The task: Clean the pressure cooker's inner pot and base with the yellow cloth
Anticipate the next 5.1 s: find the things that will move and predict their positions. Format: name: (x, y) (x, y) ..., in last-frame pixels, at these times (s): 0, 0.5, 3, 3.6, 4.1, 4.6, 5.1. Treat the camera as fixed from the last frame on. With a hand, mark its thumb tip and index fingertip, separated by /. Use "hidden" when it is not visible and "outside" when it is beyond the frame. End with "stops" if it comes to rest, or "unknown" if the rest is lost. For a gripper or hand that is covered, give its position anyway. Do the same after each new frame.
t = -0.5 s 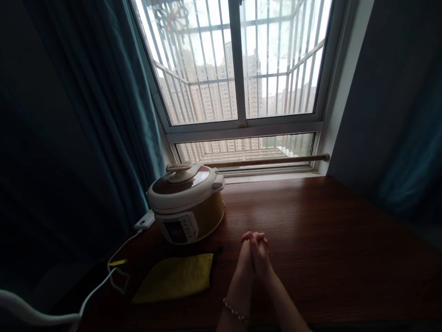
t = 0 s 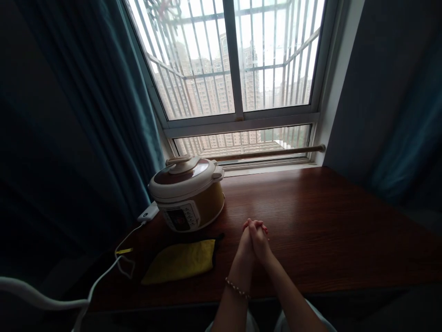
yellow cloth with black trim: (182, 261) (182, 261) (182, 261) (233, 251) (238, 253) (248, 256) (248, 256)
left hand: (261, 222)/(262, 228) (257, 221)/(258, 228) (254, 219)/(249, 216) (237, 223)/(236, 227) (240, 233)/(238, 242) (242, 232)/(240, 239) (245, 232)/(242, 238)
right hand: (248, 220)/(243, 229) (245, 219)/(240, 231) (259, 219)/(257, 215) (265, 218)/(262, 220) (247, 242)/(249, 247) (250, 240)/(251, 245) (250, 240)/(251, 245)

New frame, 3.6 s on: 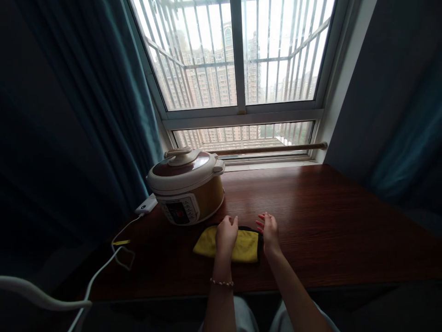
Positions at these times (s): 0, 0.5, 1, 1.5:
yellow cloth with black trim: (233, 245) (239, 248) (248, 251) (249, 250)
left hand: (237, 217)/(235, 221) (240, 228)/(238, 237) (242, 227)/(239, 233) (245, 227)/(242, 233)
right hand: (266, 213)/(262, 215) (247, 236)/(248, 242) (249, 234)/(250, 240) (250, 234)/(250, 240)

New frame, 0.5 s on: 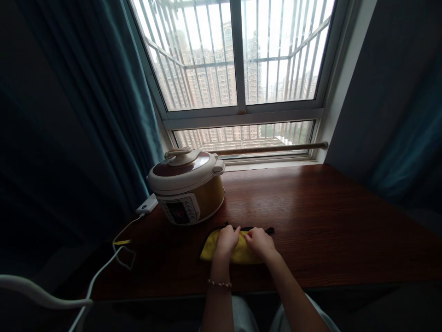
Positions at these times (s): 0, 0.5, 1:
yellow cloth with black trim: (239, 247) (249, 250) (249, 250)

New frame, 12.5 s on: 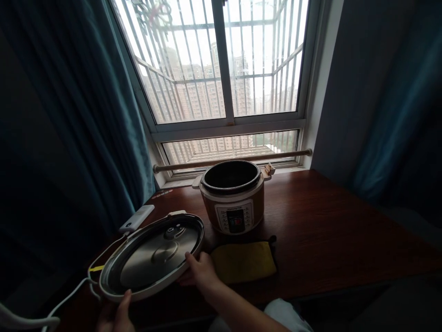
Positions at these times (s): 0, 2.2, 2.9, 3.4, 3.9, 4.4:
gold and white pressure cooker base: (234, 207) (235, 188) stops
dark metal inner pot: (231, 177) (231, 177) (236, 167) (232, 142) (247, 231) (249, 254)
yellow cloth with black trim: (244, 261) (277, 161) (273, 170) (271, 146) (305, 217) (297, 251)
left hand: (136, 286)/(134, 283) (209, 164)/(206, 168) (215, 165)/(212, 170) (202, 135)/(199, 142) (201, 200)/(197, 215) (210, 236)/(205, 250)
right hand: (191, 253)/(190, 256) (271, 147)/(272, 151) (257, 162)/(262, 159) (264, 124)/(269, 126) (294, 190)/(295, 189) (286, 223)/(288, 220)

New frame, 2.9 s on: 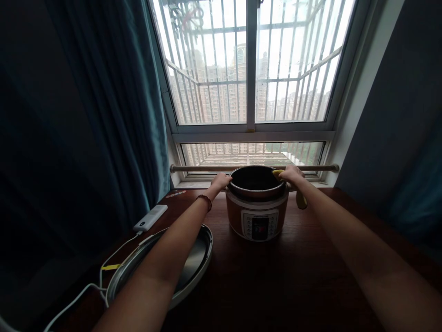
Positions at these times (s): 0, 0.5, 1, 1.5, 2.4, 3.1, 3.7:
dark metal inner pot: (258, 184) (263, 162) (295, 295) (278, 302) (269, 263) (274, 292) (271, 290)
yellow cloth with black trim: (296, 188) (300, 164) (350, 270) (327, 301) (307, 268) (321, 297) (320, 295)
left hand: (233, 175)/(230, 180) (226, 147)/(222, 155) (226, 234)/(219, 251) (228, 269)/(220, 283) (231, 237)/(226, 249) (231, 270)/(228, 283) (229, 275)/(226, 290)
right hand: (279, 177)/(284, 174) (296, 140)/(300, 141) (337, 232)/(340, 232) (316, 263)/(319, 260) (303, 241)/(306, 241) (311, 264)/(314, 262) (309, 264)/(313, 260)

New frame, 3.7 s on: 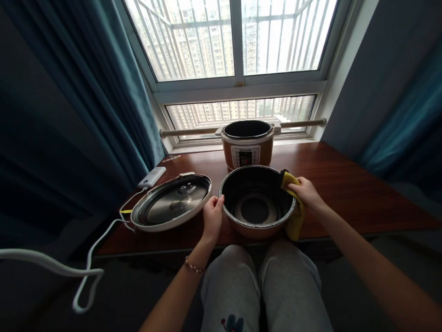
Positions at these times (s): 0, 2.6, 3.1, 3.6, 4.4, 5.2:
yellow cloth with black trim: (294, 206) (285, 202) (285, 202) (285, 202) (283, 224) (280, 202)
left hand: (224, 196)/(222, 206) (213, 196)/(217, 192) (216, 196)/(220, 193) (224, 195)/(217, 188) (223, 198)/(221, 190) (224, 198)/(219, 190)

